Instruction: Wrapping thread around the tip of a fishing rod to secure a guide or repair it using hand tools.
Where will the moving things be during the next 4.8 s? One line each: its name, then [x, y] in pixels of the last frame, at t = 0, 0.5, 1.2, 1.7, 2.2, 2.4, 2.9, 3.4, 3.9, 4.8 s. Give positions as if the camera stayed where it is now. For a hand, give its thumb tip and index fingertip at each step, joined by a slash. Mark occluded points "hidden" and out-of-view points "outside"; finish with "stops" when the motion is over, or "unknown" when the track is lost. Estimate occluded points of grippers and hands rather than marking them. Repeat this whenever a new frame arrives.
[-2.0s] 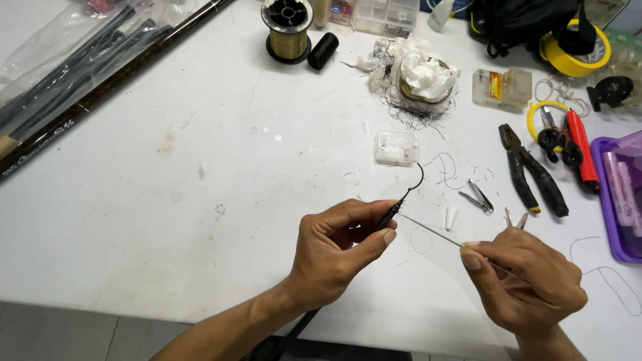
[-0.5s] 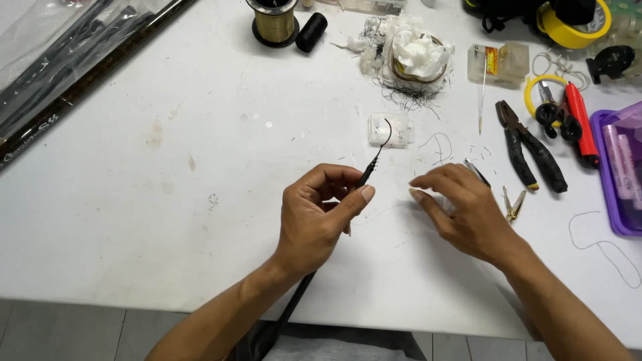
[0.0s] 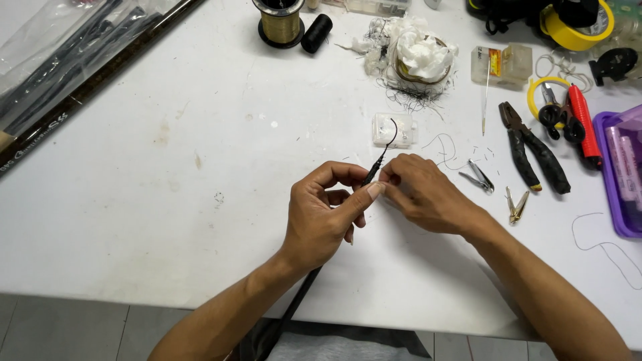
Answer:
black fishing rod section with cord tip: [370, 176] [389, 194] [394, 203] [394, 207] [392, 207] [392, 208] [394, 203] [403, 211] [402, 212] [385, 193]
thin gold thread strand: hidden [424, 213] [423, 205] [421, 203] [419, 202] [419, 203] [418, 200] [426, 206] [425, 205] [424, 216]
left hand: [375, 189]/[369, 182] [393, 203]/[387, 194] [399, 213]/[395, 204] [399, 215]/[398, 184] [399, 214]/[400, 190] [398, 213]/[400, 188] [398, 214]/[401, 188] [402, 226]/[407, 199] [401, 227]/[408, 201] [391, 207]/[392, 182]
right hand: [381, 188]/[384, 187] [455, 197]/[448, 196] [445, 224]/[457, 195] [434, 224]/[445, 210] [430, 222]/[440, 211] [429, 222]/[442, 210] [441, 218]/[437, 199] [443, 211]/[440, 209] [413, 228]/[407, 226] [487, 96]/[501, 103]

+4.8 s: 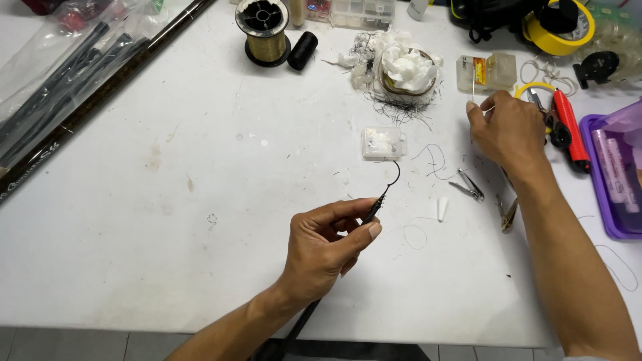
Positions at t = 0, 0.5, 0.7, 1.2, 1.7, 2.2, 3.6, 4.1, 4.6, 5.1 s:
black fishing rod section with cord tip: [370, 215] [359, 206] [360, 208] [362, 210] [368, 217] [372, 223] [374, 222] [368, 216] [366, 209] [355, 199]
long metal needle: [472, 102] [441, 141] [418, 163] [408, 162] [459, 197] [446, 244] [514, 157] [473, 104] stops
gold nail clipper: [507, 216] [507, 216] [507, 216] [507, 216] [507, 216] [507, 216] [507, 216] [507, 216] [507, 216] [495, 206]
left hand: [376, 229]/[377, 203] [365, 219]/[365, 192] [368, 223]/[365, 197] [370, 225]/[367, 199] [373, 231]/[373, 205] [377, 238]/[378, 210] [378, 237]/[379, 212] [373, 230]/[376, 206] [370, 224]/[372, 200] [362, 210]/[363, 188]
right hand: [472, 106]/[486, 112] [445, 145]/[450, 150] [423, 162]/[427, 168] [415, 162]/[419, 167] [479, 204]/[482, 212] [458, 242]/[467, 246] [522, 169]/[522, 180] [474, 106]/[478, 116] [483, 117]/[493, 129] [494, 201]/[512, 210]

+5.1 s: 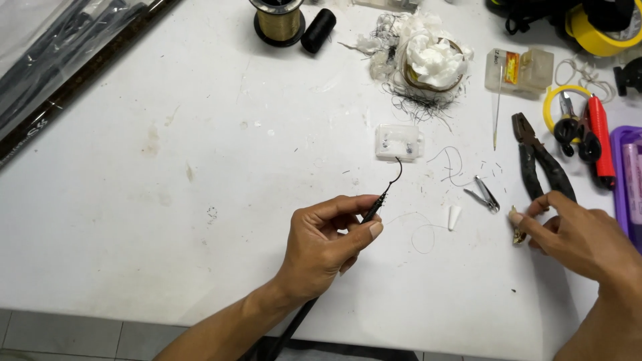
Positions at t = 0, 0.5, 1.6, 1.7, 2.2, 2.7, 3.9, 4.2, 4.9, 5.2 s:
black fishing rod section with cord tip: [370, 214] [369, 205] [370, 206] [371, 205] [376, 205] [379, 202] [271, 222] [274, 229] [268, 228] [267, 228]
gold nail clipper: [519, 230] [527, 217] [498, 195] [499, 191] [501, 190] [517, 190] [536, 253] [527, 261] [510, 262] [508, 262]
left hand: [377, 227]/[380, 201] [375, 220]/[377, 194] [378, 217]/[370, 196] [377, 217]/[365, 199] [381, 220]/[375, 188] [387, 213]/[378, 210] [426, 241]/[416, 244] [416, 236]/[408, 256] [400, 236]/[403, 258] [400, 237]/[405, 257]
right hand: [513, 216]/[530, 227] [524, 199]/[526, 209] [502, 175]/[499, 194] [509, 171]/[504, 191] [508, 174]/[503, 190] [523, 174]/[520, 186] [529, 276]/[555, 236] [519, 286]/[549, 249] [507, 291]/[540, 254] [504, 290]/[541, 254]

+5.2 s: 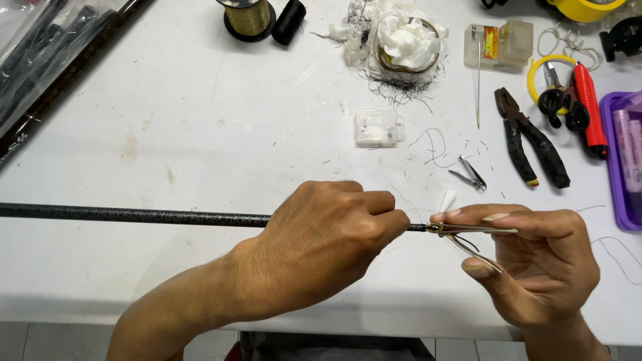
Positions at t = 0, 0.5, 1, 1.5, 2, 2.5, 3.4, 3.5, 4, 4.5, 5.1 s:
black fishing rod section with cord tip: [226, 220] [228, 220] [231, 225] [374, 208] [392, 217] [383, 214] [382, 216] [382, 218] [373, 222] [378, 218] [382, 220]
gold nail clipper: [465, 235] [469, 234] [540, 199] [525, 203] [513, 207] stops
thin gold thread strand: [406, 220] [406, 220] [406, 220] [406, 220] [416, 220] [427, 219] stops
left hand: [364, 219]/[369, 239] [366, 219]/[371, 239] [385, 216]/[372, 216] [385, 220]/[377, 220] [399, 234]/[400, 230] [384, 231]/[386, 204] [380, 234]/[387, 204] [379, 235]/[387, 205] [384, 240]/[375, 219] [374, 232]/[381, 222] [369, 230]/[388, 216]
right hand: [470, 265]/[503, 225] [475, 264]/[507, 224] [547, 180]/[564, 165] [493, 202]/[503, 184] [442, 231]/[424, 219] [468, 237]/[466, 233] [463, 234]/[462, 231] [464, 230]/[464, 227] [468, 227]/[467, 224] stops

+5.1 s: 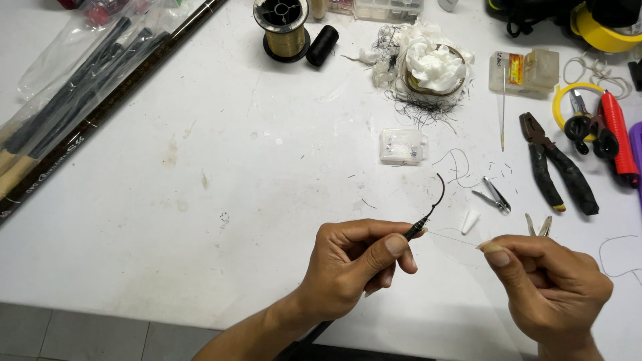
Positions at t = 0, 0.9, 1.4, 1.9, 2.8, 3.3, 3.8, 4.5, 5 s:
black fishing rod section with cord tip: [411, 233] [406, 237] [407, 240] [413, 237] [417, 235] [403, 244] [385, 234] [369, 224] [362, 214]
long metal needle: [504, 109] [504, 109] [504, 109] [504, 109] [504, 109] [504, 109] [504, 109] [487, 139] [433, 175]
thin gold thread strand: [453, 239] [450, 239] [451, 241] [451, 244] [452, 245] [446, 252] hidden hidden [428, 263]
left hand: [399, 241]/[416, 230] [411, 255]/[398, 239] [416, 262]/[407, 231] [408, 248]/[411, 241] [413, 246]/[430, 246] [423, 255]/[420, 253] [405, 246]/[405, 249] [390, 234]/[392, 238] [380, 219]/[386, 216]
right hand: [496, 246]/[495, 245] [492, 247]/[491, 246] [492, 249]/[490, 248] [490, 253]/[488, 250] [486, 259]/[484, 257] [476, 262]/[473, 265] [497, 181]/[481, 167] [489, 149]/[492, 154] [444, 177]/[446, 184]

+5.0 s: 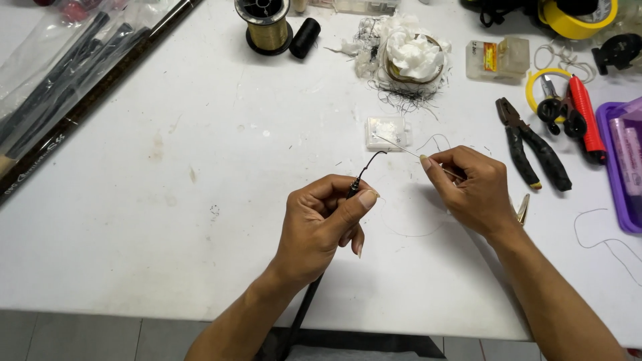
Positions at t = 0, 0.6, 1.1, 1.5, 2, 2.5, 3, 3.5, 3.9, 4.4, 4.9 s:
black fishing rod section with cord tip: [352, 192] [358, 196] [373, 202] [375, 204] [375, 205] [376, 204] [351, 193] [351, 196] [356, 197] [361, 201] [369, 198]
long metal needle: [418, 156] [416, 155] [470, 227] [457, 233] [456, 232] [456, 232] [440, 160] [417, 152] [416, 152] [473, 177] [492, 230]
thin gold thread strand: [416, 233] [418, 231] [411, 229] [410, 229] [408, 229] [408, 229] [405, 229] [402, 228] [406, 229] [407, 232] [408, 234]
left hand: [369, 195]/[375, 193] [377, 201]/[380, 199] [392, 209]/[394, 209] [393, 211]/[396, 207] [392, 209]/[396, 207] [393, 210]/[396, 208] [369, 199]/[372, 204] [371, 199]/[374, 203] [375, 203]/[378, 206] [380, 205]/[381, 207] [378, 207]/[378, 189]
right hand: [428, 158]/[431, 165] [426, 157]/[428, 162] [490, 234]/[498, 236] [466, 235]/[476, 233] [465, 234]/[475, 232] [467, 233]/[476, 231] [446, 160]/[450, 168] [424, 154]/[428, 162] [423, 154]/[429, 162] [486, 179]/[490, 186] [510, 238]/[515, 234]

